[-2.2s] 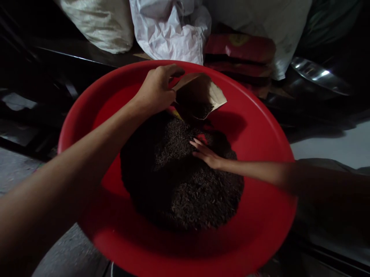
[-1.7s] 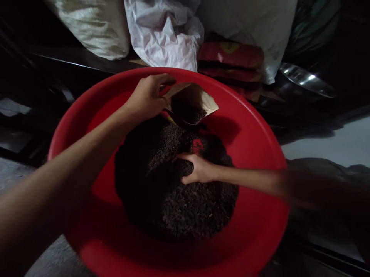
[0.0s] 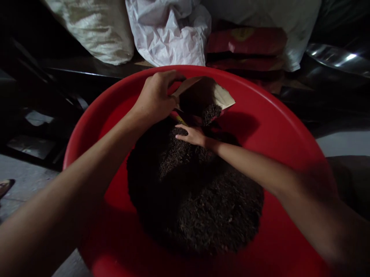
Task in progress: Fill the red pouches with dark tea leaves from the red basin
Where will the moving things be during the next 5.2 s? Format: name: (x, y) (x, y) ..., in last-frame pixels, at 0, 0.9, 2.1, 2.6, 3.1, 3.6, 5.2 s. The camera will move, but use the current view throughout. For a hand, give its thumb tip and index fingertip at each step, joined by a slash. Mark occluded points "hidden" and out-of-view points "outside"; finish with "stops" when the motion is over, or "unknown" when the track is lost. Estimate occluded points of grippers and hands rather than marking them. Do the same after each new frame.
red pouch with kraft lining: (202, 103) (191, 103) (199, 101) (199, 99) (193, 103) (202, 101) (203, 104)
left hand: (173, 99)/(188, 86) (185, 96)/(192, 86) (174, 89)/(173, 103) (173, 91)/(173, 104) (175, 89)/(175, 104) (174, 91)/(175, 103) (176, 93)/(175, 106)
right hand: (174, 136)/(174, 126) (193, 116)/(193, 98) (185, 152)/(181, 143) (191, 178)/(181, 165) (210, 88)/(201, 65) (209, 145)/(215, 137) (207, 158)/(208, 151)

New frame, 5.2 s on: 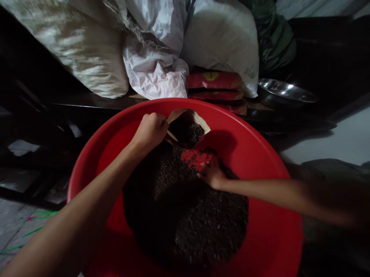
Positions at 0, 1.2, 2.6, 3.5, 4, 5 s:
red pouch with kraft lining: (187, 129) (189, 132) (189, 144) (193, 143) (192, 141) (193, 152)
left hand: (166, 122)/(165, 132) (160, 108)/(163, 112) (178, 131)/(176, 134) (186, 130)/(179, 130) (183, 126)/(179, 126) (183, 130)/(183, 134)
right hand: (198, 173)/(199, 167) (212, 105)/(216, 117) (202, 128)/(209, 137) (198, 140)/(201, 132) (196, 131)/(198, 132) (196, 131)/(193, 135)

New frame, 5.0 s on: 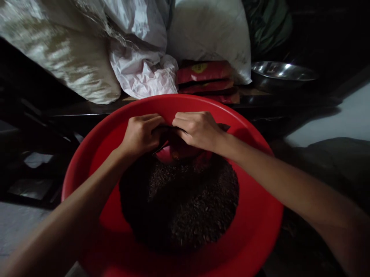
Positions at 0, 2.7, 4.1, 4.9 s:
red pouch with kraft lining: (178, 145) hidden (205, 79) (205, 79)
right hand: (178, 125)/(177, 129) (220, 90)/(219, 86) unknown

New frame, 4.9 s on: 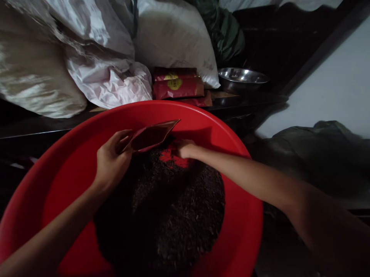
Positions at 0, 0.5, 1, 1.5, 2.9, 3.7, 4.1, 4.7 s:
red pouch with kraft lining: (151, 138) (150, 137) (154, 141) (151, 149) (151, 146) (144, 147) (152, 146) (141, 147)
left hand: (136, 140)/(135, 133) (126, 144)/(135, 140) (132, 153)/(146, 128) (139, 156)/(153, 134) (126, 151)/(142, 130) (128, 151)/(141, 133) (127, 151)/(142, 131) (133, 152)/(141, 131)
right hand: (175, 153)/(172, 149) (175, 192)/(182, 185) (163, 200)/(154, 187) (154, 154)/(142, 140) (156, 185)/(151, 186) (155, 149)/(145, 147) (178, 204)/(182, 185) (142, 161)/(121, 147)

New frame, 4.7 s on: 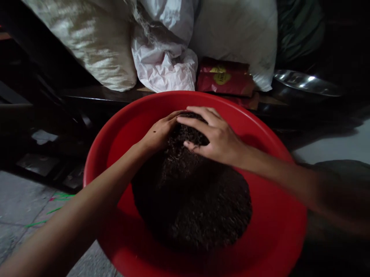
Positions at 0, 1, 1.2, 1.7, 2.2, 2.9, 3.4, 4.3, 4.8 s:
red pouch with kraft lining: (186, 129) (197, 131) (191, 134) (194, 135) (195, 134) (191, 134) (184, 134) (196, 136) (184, 132)
right hand: (192, 142)/(181, 124) (201, 186)/(195, 159) (200, 128)/(198, 110) (187, 197)/(186, 178) (188, 207)/(174, 186) (158, 225)/(154, 194) (184, 151)/(175, 138) (151, 220)/(141, 199) (186, 143)/(180, 129)

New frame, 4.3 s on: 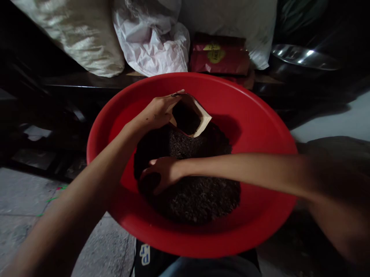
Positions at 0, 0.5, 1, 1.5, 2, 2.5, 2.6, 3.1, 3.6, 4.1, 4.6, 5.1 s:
red pouch with kraft lining: (189, 116) (177, 113) (187, 121) (188, 120) (177, 105) (184, 95) (180, 97) (187, 98) (181, 99) (176, 100) (182, 98) (182, 98)
left hand: (165, 115)/(188, 95) (168, 114)/(187, 100) (166, 116)/(187, 102) (167, 117)/(185, 104) (165, 111)/(175, 92) (157, 85)/(161, 82) (153, 88)/(157, 90) (161, 92)/(165, 80) (156, 92)/(161, 81) stops
right hand: (151, 197)/(139, 180) (179, 124)/(172, 110) (178, 178)/(178, 161) (185, 219)/(169, 191) (173, 116)/(173, 100) (210, 98)/(199, 85) (198, 121)/(188, 116) (173, 145)/(178, 133) (179, 179)/(167, 164) (191, 91)/(180, 77) (217, 165)/(209, 136) (220, 168)/(213, 137)

